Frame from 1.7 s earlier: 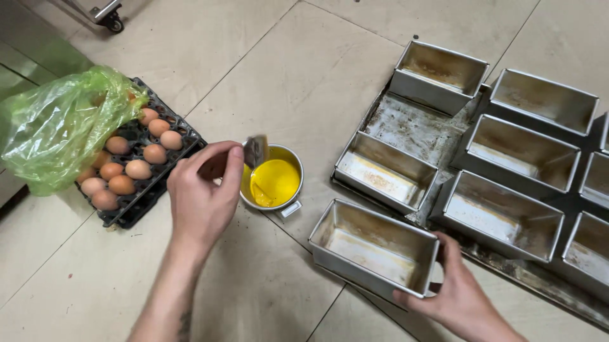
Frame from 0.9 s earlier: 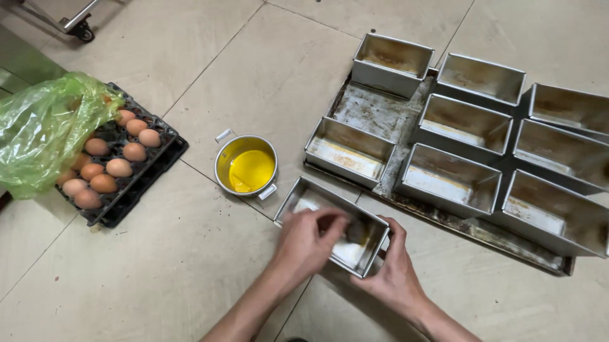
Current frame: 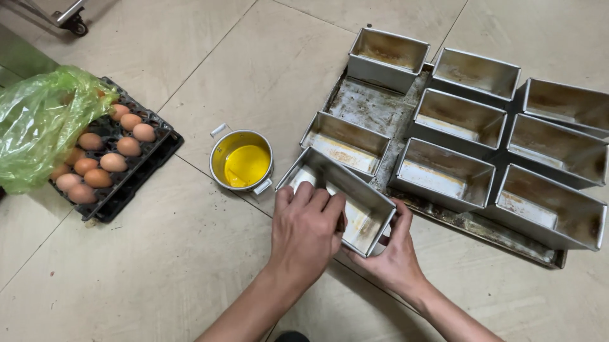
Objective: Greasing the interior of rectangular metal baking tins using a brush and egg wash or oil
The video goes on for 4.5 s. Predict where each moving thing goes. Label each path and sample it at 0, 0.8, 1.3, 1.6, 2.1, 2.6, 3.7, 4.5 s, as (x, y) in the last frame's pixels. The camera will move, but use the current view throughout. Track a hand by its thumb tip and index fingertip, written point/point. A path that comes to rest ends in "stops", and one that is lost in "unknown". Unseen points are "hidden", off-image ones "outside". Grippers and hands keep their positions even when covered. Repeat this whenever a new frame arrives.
pastry brush with brown handle: (341, 220) (337, 219) (308, 187) (304, 184) (321, 204) (339, 225) (291, 190) (279, 187)
left hand: (337, 217)/(340, 200) (351, 220)/(354, 221) (323, 211)/(324, 204) (314, 201)/(314, 200) (325, 197)/(329, 187) (356, 221)/(358, 211) (305, 180)/(306, 176) (299, 177)/(302, 172)
right hand: (351, 254)/(393, 201) (350, 261)/(388, 198) (354, 251)/(393, 192) (356, 251)/(394, 194) (349, 252)/(398, 197) (348, 246)/(397, 195) (365, 247)/(389, 154) (364, 239)/(380, 149)

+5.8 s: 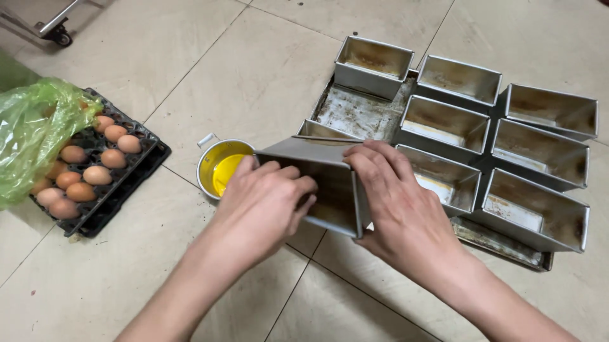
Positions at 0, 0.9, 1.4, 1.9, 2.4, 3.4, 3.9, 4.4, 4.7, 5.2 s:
rectangular metal loaf tin: (319, 182) (363, 135) (428, 115) (397, 123) (401, 132) (393, 120) (370, 141) (366, 143) (366, 139) (341, 164)
pastry brush with brown handle: (304, 199) (373, 188) (473, 231) (432, 213) (432, 243) (307, 231) (220, 170) (208, 153) (197, 177) (296, 212)
left hand: (307, 198)/(302, 198) (387, 185)/(388, 160) (473, 256)/(488, 241) (426, 213)/(442, 180) (414, 289)/(439, 257) (333, 227)/(341, 200) (219, 163)/(215, 171) (207, 146)/(208, 149) (204, 170)/(207, 166) (311, 222)/(323, 199)
right hand: (352, 228)/(349, 152) (356, 199)/(443, 163) (429, 181)/(495, 170) (444, 195)/(470, 175) (419, 170)/(475, 173) (381, 174)/(470, 128) (376, 193)/(437, 140) (373, 193)/(428, 144) (373, 191)/(431, 137) (364, 201)/(386, 140)

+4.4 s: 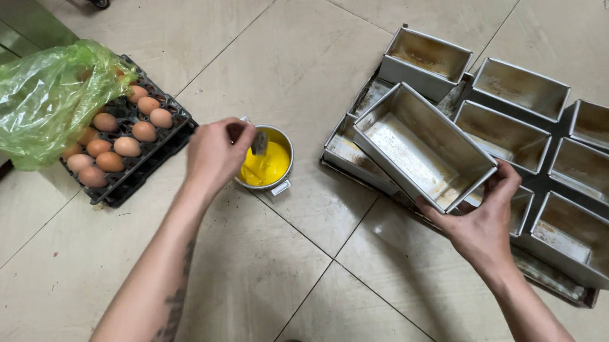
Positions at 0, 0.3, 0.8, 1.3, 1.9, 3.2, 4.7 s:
rectangular metal loaf tin: (423, 147) (426, 143) (400, 170) (380, 178) (391, 174) (398, 169) (397, 166)
pastry brush with brown handle: (249, 138) (237, 163) (359, 223) (409, 261) (413, 262) (353, 215) (429, 274)
left hand: (250, 130)/(249, 133) (246, 156)/(248, 152) (376, 236)/(391, 212) (391, 264)/(399, 268) (386, 286)/(404, 288) (341, 217)/(344, 214) (414, 293)/(430, 278)
right hand: (423, 204)/(498, 159) (425, 201)/(506, 151) (416, 212)/(465, 151) (410, 225)/(452, 181) (415, 219)/(468, 182) (426, 209)/(474, 180) (428, 211)/(468, 172)

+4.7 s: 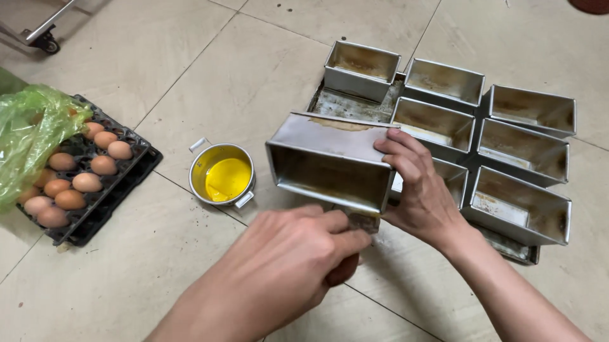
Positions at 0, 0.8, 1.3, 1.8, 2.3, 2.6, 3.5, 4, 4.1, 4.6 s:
rectangular metal loaf tin: (332, 161) (336, 157) (346, 154) (347, 161) (334, 162) (323, 167) (302, 168) (319, 229) (315, 238) (316, 237)
pastry brush with brown handle: (354, 245) (338, 233) (335, 231) (288, 209) (301, 201) (307, 206) (334, 227) (202, 167) (211, 167) (210, 157)
left hand: (342, 263)/(356, 249) (341, 236)/(354, 217) (331, 229)/(347, 216) (290, 218)/(292, 213) (295, 208)/(309, 193) (284, 222)/(318, 193) (319, 241)/(329, 242) (198, 161)/(199, 164) (212, 161)/(206, 175) (208, 150)/(209, 157)
right hand: (367, 198)/(384, 158) (366, 194)/(383, 160) (376, 187)/(389, 157) (378, 195)/(403, 155) (367, 197)/(394, 163) (360, 200)/(381, 165) (344, 207)/(362, 164) (353, 267)/(367, 192) (348, 270)/(361, 204) (343, 267)/(359, 210)

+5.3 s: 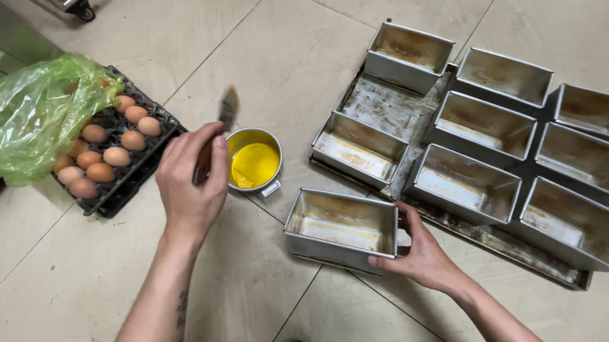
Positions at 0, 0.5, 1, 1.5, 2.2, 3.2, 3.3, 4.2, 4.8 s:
rectangular metal loaf tin: (342, 231) (340, 238) (347, 273) (347, 268) (355, 270) (378, 245) (370, 245) (384, 246) (387, 250)
pastry brush with brown handle: (217, 135) (282, 197) (353, 258) (347, 217) (341, 243) (361, 257) (339, 219) (337, 235) (337, 256)
left hand: (220, 140)/(220, 126) (292, 206)/(305, 192) (366, 266)/(370, 265) (358, 222)/(358, 224) (364, 244)/(374, 254) (376, 257)/(372, 266) (365, 218)/(365, 218) (355, 234)/(353, 241) (343, 256)/(329, 270)
right hand: (371, 264)/(392, 204) (374, 267)/(387, 204) (392, 283)/(377, 217) (395, 287)/(383, 217) (405, 287)/(394, 213) (426, 271)/(407, 194) (424, 269)/(410, 191) (440, 273)/(418, 190) (441, 277)/(420, 193)

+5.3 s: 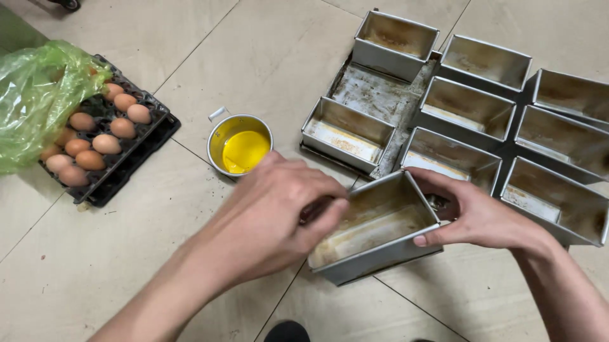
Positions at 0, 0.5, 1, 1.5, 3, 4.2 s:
rectangular metal loaf tin: (374, 229) (364, 257) (361, 260) (368, 248) (364, 252) (389, 234)
pastry brush with brown handle: (314, 209) (322, 211) (349, 201) (334, 245) (346, 240) (321, 232)
left hand: (342, 202)/(345, 213) (337, 224)/(332, 229) (365, 206)/(367, 205) (333, 249)/(317, 265) (366, 237)/(362, 251) (346, 227)/(347, 242)
right hand: (421, 247)/(406, 172) (422, 261)/(388, 189) (419, 260)/(384, 188) (423, 260)/(393, 182) (411, 263)/(388, 187) (445, 250)/(417, 177)

